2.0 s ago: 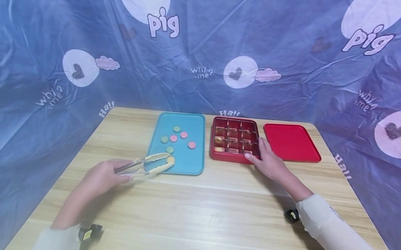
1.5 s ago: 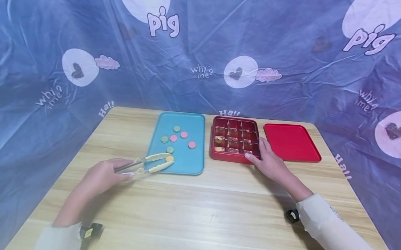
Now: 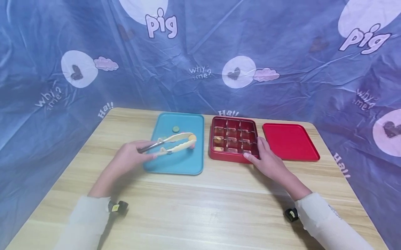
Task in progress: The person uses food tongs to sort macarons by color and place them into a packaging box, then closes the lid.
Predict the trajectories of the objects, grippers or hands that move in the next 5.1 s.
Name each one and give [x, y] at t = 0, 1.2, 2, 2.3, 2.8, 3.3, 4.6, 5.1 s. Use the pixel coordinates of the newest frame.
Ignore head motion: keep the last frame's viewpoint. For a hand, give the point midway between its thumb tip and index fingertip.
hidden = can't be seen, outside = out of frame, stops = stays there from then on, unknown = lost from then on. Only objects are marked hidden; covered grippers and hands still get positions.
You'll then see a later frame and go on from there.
metal food tongs with cream tips: [162, 146] [175, 137] [202, 123] [202, 123] [203, 123] [202, 122] [167, 146] [164, 150]
yellow macaron: [192, 138] [197, 132] [221, 120] [221, 120] [219, 129] stops
left hand: [158, 149] [172, 139] [199, 126] [200, 125] [201, 126] [199, 125] [163, 149] [161, 152]

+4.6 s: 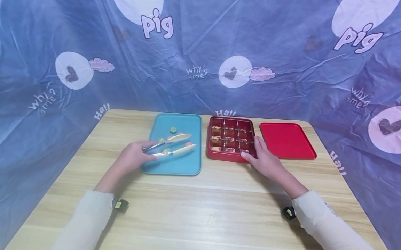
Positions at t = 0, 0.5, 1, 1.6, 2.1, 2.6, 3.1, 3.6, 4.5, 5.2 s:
metal food tongs with cream tips: [164, 147] [161, 151] [163, 151] [162, 152] [161, 152] [167, 147] [180, 142] [200, 143] [203, 142] [196, 140]
pink macaron: [189, 144] [189, 144] [189, 144] [189, 144] [187, 145] [195, 140] [210, 137] [229, 140] hidden [231, 149]
left hand: [160, 150] [158, 153] [159, 154] [159, 155] [157, 155] [163, 150] [178, 144] [197, 145] [201, 144] [193, 143]

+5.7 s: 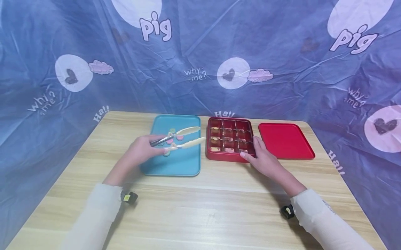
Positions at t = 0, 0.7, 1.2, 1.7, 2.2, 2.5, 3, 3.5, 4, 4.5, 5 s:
metal food tongs with cream tips: [172, 141] [149, 146] [146, 145] [144, 145] [146, 144] [147, 144] [149, 141] [166, 137] [184, 133] [201, 133] [207, 132]
pink macaron: [169, 141] [169, 141] [169, 141] [169, 141] [169, 141] [169, 140] [174, 137] [192, 132] [211, 130] [226, 132] [230, 133]
left hand: [170, 143] [145, 148] [140, 148] [139, 147] [140, 146] [141, 146] [143, 142] [162, 138] [182, 135] [199, 134] [206, 133]

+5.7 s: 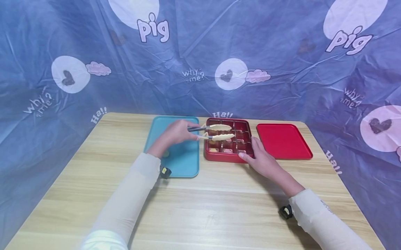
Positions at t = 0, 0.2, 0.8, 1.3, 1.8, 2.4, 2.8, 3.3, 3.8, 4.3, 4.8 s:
metal food tongs with cream tips: [206, 132] [205, 131] [185, 132] [164, 139] [155, 142] [153, 142] [153, 143] [155, 142] [169, 135] [189, 129] [202, 127]
pink macaron: [178, 138] [178, 138] [178, 138] [178, 138] [178, 138] [178, 138] [177, 137] [180, 136] [195, 129] [215, 124] [225, 124]
left hand: [204, 133] [203, 132] [183, 134] [160, 140] [151, 143] [150, 144] [150, 145] [151, 144] [166, 136] [186, 130] [200, 128]

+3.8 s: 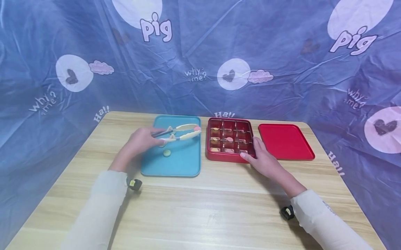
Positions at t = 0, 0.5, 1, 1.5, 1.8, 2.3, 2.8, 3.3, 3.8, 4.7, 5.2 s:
metal food tongs with cream tips: [171, 134] [191, 128] [204, 127] [208, 125] [210, 124] [208, 124] [207, 122] [194, 124] [171, 129] [151, 136] [148, 136]
pink macaron: [197, 128] [217, 124] [227, 124] [231, 122] [232, 123] [230, 123] [229, 131] stops
left hand: [168, 135] [189, 130] [202, 127] [206, 126] [208, 126] [207, 124] [206, 123] [192, 125] [168, 131] [148, 137] [146, 137]

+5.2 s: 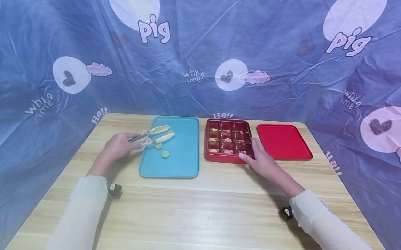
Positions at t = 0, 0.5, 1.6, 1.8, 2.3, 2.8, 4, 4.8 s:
metal food tongs with cream tips: [147, 138] [147, 137] [159, 136] [169, 136] [194, 137] [210, 140] [219, 142] [185, 142]
green macaron: [170, 132] [170, 131] [185, 130] [195, 131] [221, 136] [237, 140] hidden [242, 153]
left hand: [144, 139] [145, 139] [157, 137] [166, 137] [191, 138] [208, 141] [217, 142] [181, 144]

